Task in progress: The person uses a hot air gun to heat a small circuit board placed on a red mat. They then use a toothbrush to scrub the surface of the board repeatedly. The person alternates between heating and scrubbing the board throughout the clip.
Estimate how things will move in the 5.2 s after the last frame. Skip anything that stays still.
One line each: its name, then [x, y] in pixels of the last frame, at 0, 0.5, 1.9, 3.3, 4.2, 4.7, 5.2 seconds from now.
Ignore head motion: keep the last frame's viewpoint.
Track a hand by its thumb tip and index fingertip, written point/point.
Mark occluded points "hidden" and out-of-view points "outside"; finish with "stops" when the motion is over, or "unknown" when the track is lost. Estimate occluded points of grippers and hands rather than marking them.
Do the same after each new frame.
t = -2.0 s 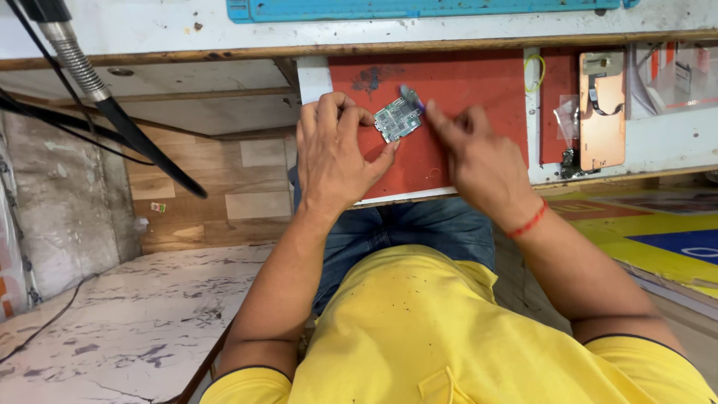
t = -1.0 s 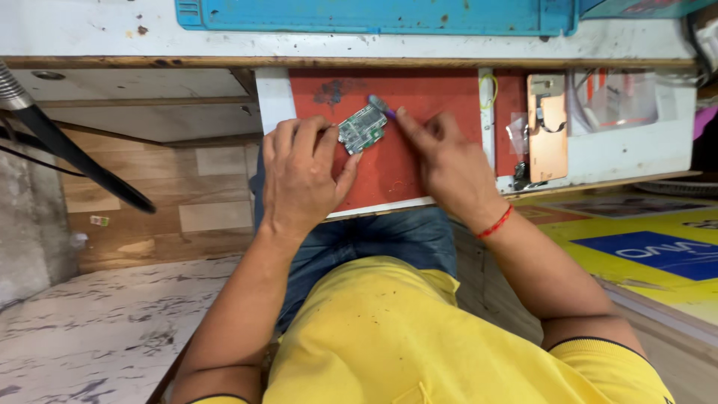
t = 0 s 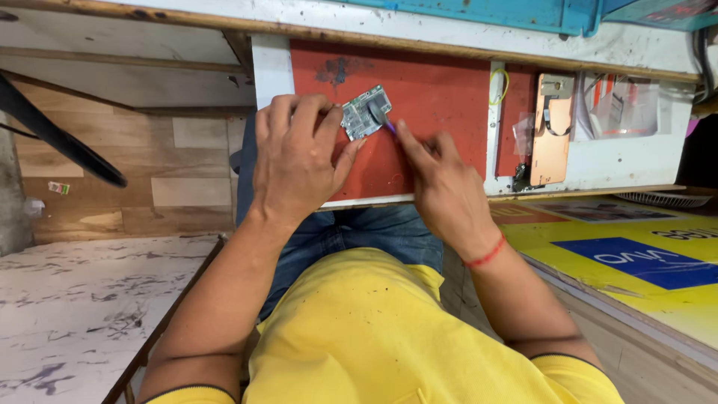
small green circuit board: [365, 113] [364, 113] [368, 120] [373, 128] [369, 132] [367, 144] [370, 145]
purple toothbrush: [390, 126] [372, 133] [375, 130] [394, 118] [384, 128] [386, 137] [377, 139]
left hand: [359, 147]/[339, 114] [358, 147]/[337, 115] [363, 154]/[344, 121] [369, 159]/[348, 127] [364, 165]/[346, 134] [362, 174]/[344, 144] [361, 175]/[344, 144]
right hand: [421, 168]/[400, 126] [416, 161]/[389, 118] [420, 162]/[388, 123] [425, 161]/[398, 122] [416, 169]/[389, 133] [411, 181]/[386, 147] [412, 181]/[382, 149]

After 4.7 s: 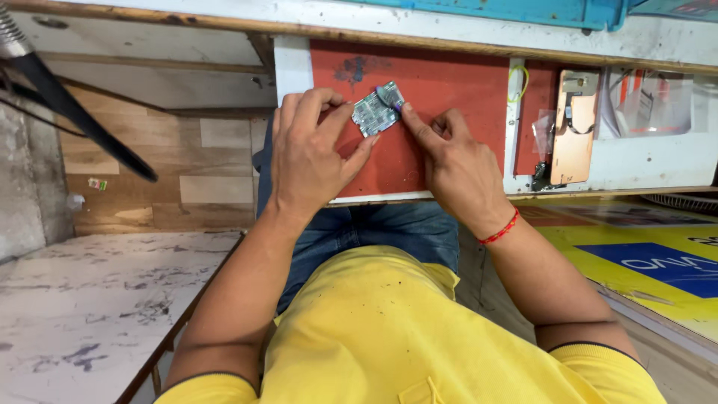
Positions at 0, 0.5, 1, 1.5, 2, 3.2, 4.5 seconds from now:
small green circuit board: [377, 110] [380, 111] [380, 112] [386, 117] [389, 128] [372, 145] [364, 141]
purple toothbrush: [398, 105] [388, 106] [390, 118] [394, 128] [394, 143] [392, 133] [363, 151]
left hand: [371, 143]/[353, 109] [371, 144]/[353, 109] [372, 145]/[353, 112] [375, 149]/[359, 116] [379, 156]/[362, 117] [366, 168]/[346, 139] [357, 168]/[338, 140]
right hand: [425, 154]/[398, 115] [426, 153]/[394, 117] [423, 158]/[395, 121] [428, 166]/[399, 132] [433, 172]/[403, 139] [412, 177]/[390, 144] [403, 171]/[377, 139]

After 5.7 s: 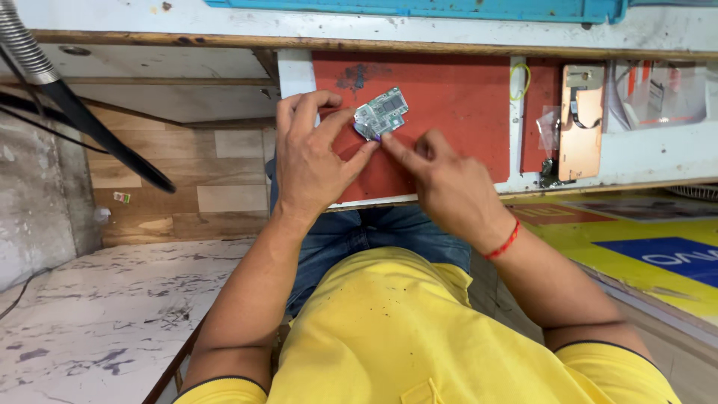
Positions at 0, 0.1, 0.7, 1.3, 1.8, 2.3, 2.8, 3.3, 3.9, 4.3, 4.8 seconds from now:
small green circuit board: [380, 114] [381, 118] [395, 118] [400, 120] [397, 121] [392, 123] [385, 127] [384, 125] [382, 124] [383, 130] [381, 136]
purple toothbrush: [379, 137] [405, 105] [404, 131] [417, 113] [413, 107] [408, 110] [402, 116] [404, 111] [378, 144] [398, 126] [395, 139]
left hand: [371, 149]/[352, 116] [375, 149]/[354, 116] [386, 145]/[367, 109] [390, 146]/[375, 103] [397, 136]/[380, 95] [393, 137]/[377, 98] [381, 146]/[368, 115] [378, 148]/[360, 128] [374, 152]/[359, 126] [378, 152]/[363, 123] [374, 157]/[361, 130]
right hand: [426, 158]/[394, 122] [435, 159]/[402, 120] [453, 156]/[415, 119] [446, 153]/[417, 116] [435, 144]/[403, 105] [421, 141]/[394, 108] [418, 149]/[393, 120] [420, 145]/[395, 115] [416, 163]/[394, 133] stops

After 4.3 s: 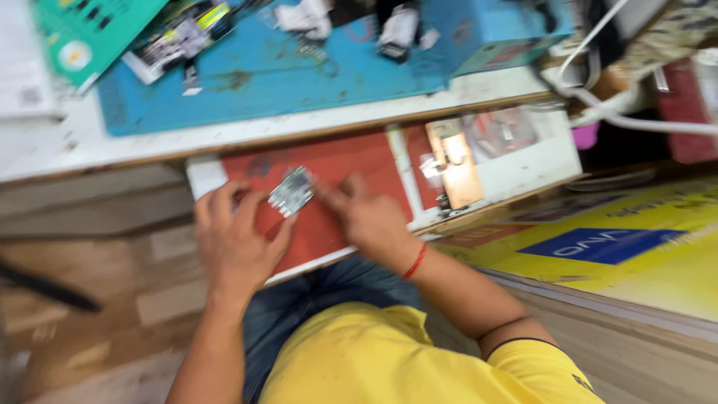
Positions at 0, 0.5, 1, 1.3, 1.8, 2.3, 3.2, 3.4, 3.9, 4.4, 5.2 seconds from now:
small green circuit board: [292, 192] [293, 198] [300, 203] [303, 196] [301, 197] [297, 196] [297, 199] [296, 198] [295, 194] [298, 196] [285, 204]
purple toothbrush: [311, 184] [311, 198] [314, 198] [314, 201] [304, 208] [300, 211] [316, 183] [310, 186] [309, 181] [313, 186] [294, 193]
left hand: [292, 216]/[267, 189] [291, 222]/[268, 197] [302, 220]/[279, 198] [300, 223]/[278, 200] [299, 224]/[279, 203] [299, 220]/[276, 200] [298, 219]/[277, 201] [299, 219]/[278, 201] [301, 218]/[273, 203] [299, 220]/[272, 199] [292, 225]/[260, 203]

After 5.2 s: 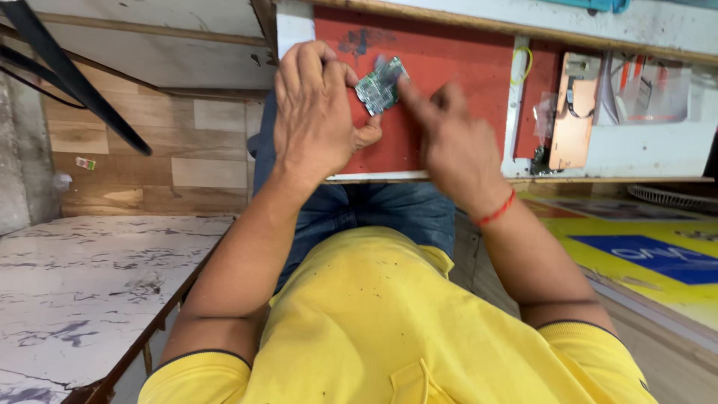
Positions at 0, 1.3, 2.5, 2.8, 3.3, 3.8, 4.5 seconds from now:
small green circuit board: [381, 86] [378, 77] [378, 77] [374, 72] [375, 71] [377, 67] [384, 73]
purple toothbrush: [396, 76] [377, 81] [403, 62] [396, 65] [393, 62] [400, 58] [412, 64]
left hand: [379, 118]/[353, 73] [365, 113]/[348, 78] [367, 111]/[346, 79] [364, 105]/[347, 68] [366, 104]/[349, 67] [366, 101]/[351, 61] [373, 103]/[358, 67]
right hand: [433, 121]/[402, 77] [415, 128]/[385, 84] [423, 116]/[397, 77] [414, 108]/[394, 71] [414, 106]/[391, 66] [418, 103]/[397, 66] [436, 115]/[409, 79]

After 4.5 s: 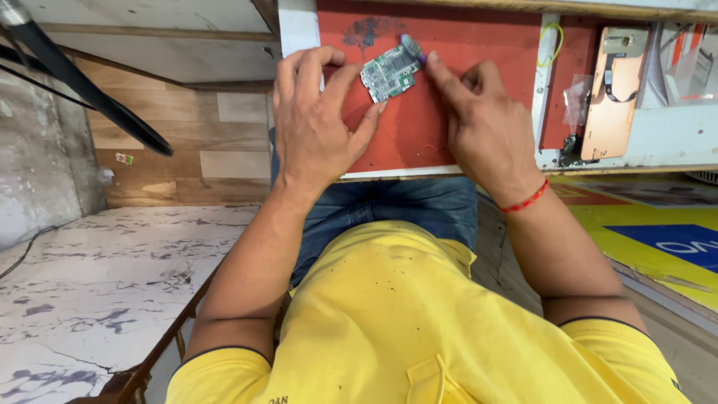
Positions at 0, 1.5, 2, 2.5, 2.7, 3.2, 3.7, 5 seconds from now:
purple toothbrush: [423, 59] [415, 59] [407, 62] [414, 60] [404, 67] [412, 59] [377, 65] [454, 74]
left hand: [378, 107]/[358, 69] [379, 112]/[358, 76] [373, 112]/[354, 75] [374, 111]/[352, 73] [373, 110]/[353, 74] [375, 110]/[354, 75] [374, 111]/[354, 76] [376, 95]/[356, 88]
right hand: [451, 116]/[420, 77] [436, 114]/[410, 75] [437, 114]/[405, 77] [441, 114]/[410, 75] [437, 119]/[403, 80] [443, 113]/[410, 75] [424, 124]/[388, 77] [459, 101]/[452, 60]

